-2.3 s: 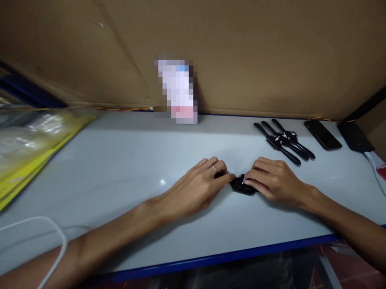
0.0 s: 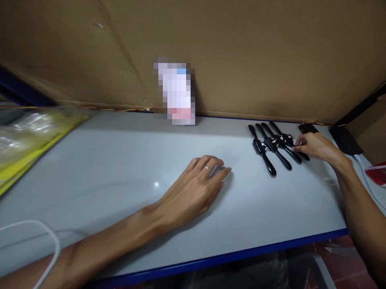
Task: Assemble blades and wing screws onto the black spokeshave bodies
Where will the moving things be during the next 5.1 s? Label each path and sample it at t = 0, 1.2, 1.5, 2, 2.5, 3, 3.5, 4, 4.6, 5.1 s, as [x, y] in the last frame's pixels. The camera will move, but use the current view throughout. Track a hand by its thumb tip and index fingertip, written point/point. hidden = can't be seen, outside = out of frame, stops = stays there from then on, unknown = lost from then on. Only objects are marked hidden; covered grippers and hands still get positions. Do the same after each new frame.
black spokeshave body: [288, 140] [239, 175] [252, 169] [236, 190] [233, 192] [234, 200] [236, 197] stops
silver wing screw: hidden hidden hidden [242, 183] [239, 183] [238, 189] [239, 188] [245, 191] stops
left hand: [219, 180]/[230, 171] [218, 181]/[236, 166] [221, 181]/[235, 168] [231, 192]/[232, 181] [232, 198]/[229, 187] [232, 207]/[235, 189] [232, 207]/[233, 190] [232, 202]/[234, 188] stops
right hand: [294, 149]/[296, 147] [257, 184]/[265, 182] [265, 179]/[271, 178] [256, 184]/[257, 182] [250, 184]/[242, 186] [256, 190]/[240, 196] [258, 188]/[240, 198] [260, 180]/[249, 186] [255, 190]/[244, 199] [258, 186]/[246, 192]

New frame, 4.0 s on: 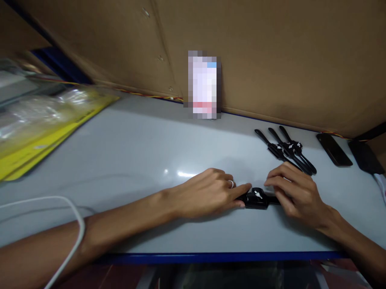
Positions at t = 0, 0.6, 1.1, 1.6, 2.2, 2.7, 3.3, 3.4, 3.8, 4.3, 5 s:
black spokeshave body: [256, 200] [255, 199] [256, 199] [255, 199] [254, 199] [253, 198] [255, 198] [254, 195] [250, 193] [216, 132] [218, 132]
grey slotted blade: hidden hidden hidden hidden hidden hidden [256, 189] [253, 186] [251, 181] stops
small black cap plate: hidden hidden hidden hidden hidden [257, 192] [265, 169] [266, 168] [270, 174] [268, 179] [268, 179]
silver wing screw: [258, 193] [258, 192] [257, 193] [258, 194] [256, 193] hidden hidden hidden hidden hidden [326, 174]
left hand: [243, 202]/[246, 188] [243, 202]/[247, 188] [243, 202]/[246, 188] [243, 202]/[246, 188] [243, 202]/[245, 189] [244, 201]/[237, 191] [244, 198]/[232, 195] [244, 195]/[229, 196] [238, 193]/[222, 190] [211, 138]/[200, 140] [213, 139]/[205, 135]
right hand: [276, 186]/[265, 189] [270, 195]/[257, 201] [273, 191]/[260, 195] [274, 192]/[261, 200] [271, 198]/[255, 203] [255, 197]/[254, 192] [265, 168]/[260, 165] [265, 167]/[261, 165] [269, 164]/[268, 168] [271, 164]/[267, 170] [291, 148]/[285, 150]

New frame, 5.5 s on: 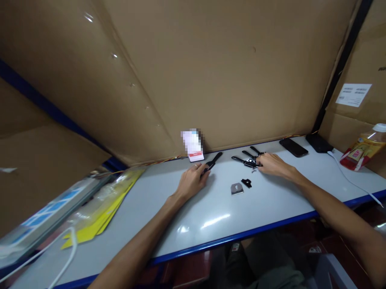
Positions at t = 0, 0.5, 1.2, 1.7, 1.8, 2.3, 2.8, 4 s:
black spokeshave body: [250, 164] [251, 164] [252, 155] [235, 178] [232, 184] [235, 193] [239, 201] [241, 204]
silver wing screw: hidden hidden hidden hidden hidden [235, 188] [237, 196] [238, 197]
left hand: [209, 172]/[210, 169] [249, 192]/[257, 175] [248, 174]/[254, 164] [218, 179]/[222, 169] [221, 183]/[223, 177] [228, 195]/[222, 193] [235, 209]/[227, 204] [235, 211]/[223, 208]
right hand: [262, 166]/[259, 168] [259, 169]/[259, 169] [262, 160]/[257, 160] [256, 177]/[243, 175] [253, 179]/[241, 179] [257, 186]/[248, 189] [242, 194]/[238, 198] [244, 191]/[238, 198]

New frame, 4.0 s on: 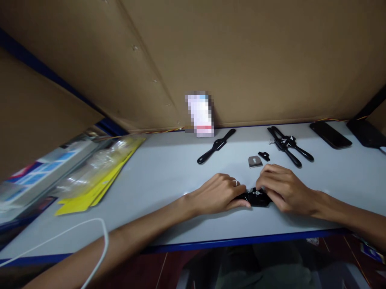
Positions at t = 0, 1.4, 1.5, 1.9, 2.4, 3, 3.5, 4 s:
right hand: [267, 186]/[257, 193] [269, 189]/[265, 200] [269, 189]/[265, 200] [273, 191]/[264, 200] [273, 196]/[261, 203] [273, 194]/[266, 205] [274, 198]/[267, 208] [261, 189]/[259, 189]

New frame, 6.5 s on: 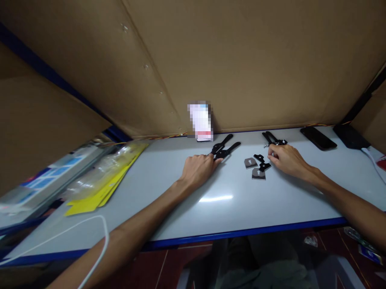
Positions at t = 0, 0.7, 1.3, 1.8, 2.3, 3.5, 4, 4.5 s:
black spokeshave body: [272, 142] [272, 142] [275, 148] [277, 147] [250, 176] [249, 192] [250, 193] [253, 193]
left hand: [220, 159]/[210, 165] [214, 165]/[213, 165] [216, 161]/[214, 159] [211, 162]/[210, 162] [222, 158]/[224, 154] [249, 200]/[235, 199] [249, 201]/[235, 199] [249, 205]/[235, 199]
right hand: [273, 156]/[270, 159] [287, 147]/[292, 152] [282, 155]/[285, 158] [282, 154]/[287, 159] [261, 183]/[266, 184] [254, 189]/[257, 190] [256, 190]/[255, 190] [264, 188]/[258, 191]

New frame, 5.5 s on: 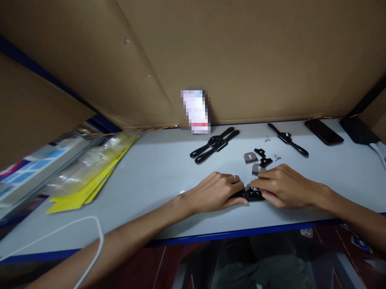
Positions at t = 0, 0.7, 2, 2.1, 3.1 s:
right hand: [265, 187]/[260, 189] [267, 188]/[266, 194] [263, 188]/[260, 190] [263, 187]/[257, 190] [256, 189]/[252, 190]

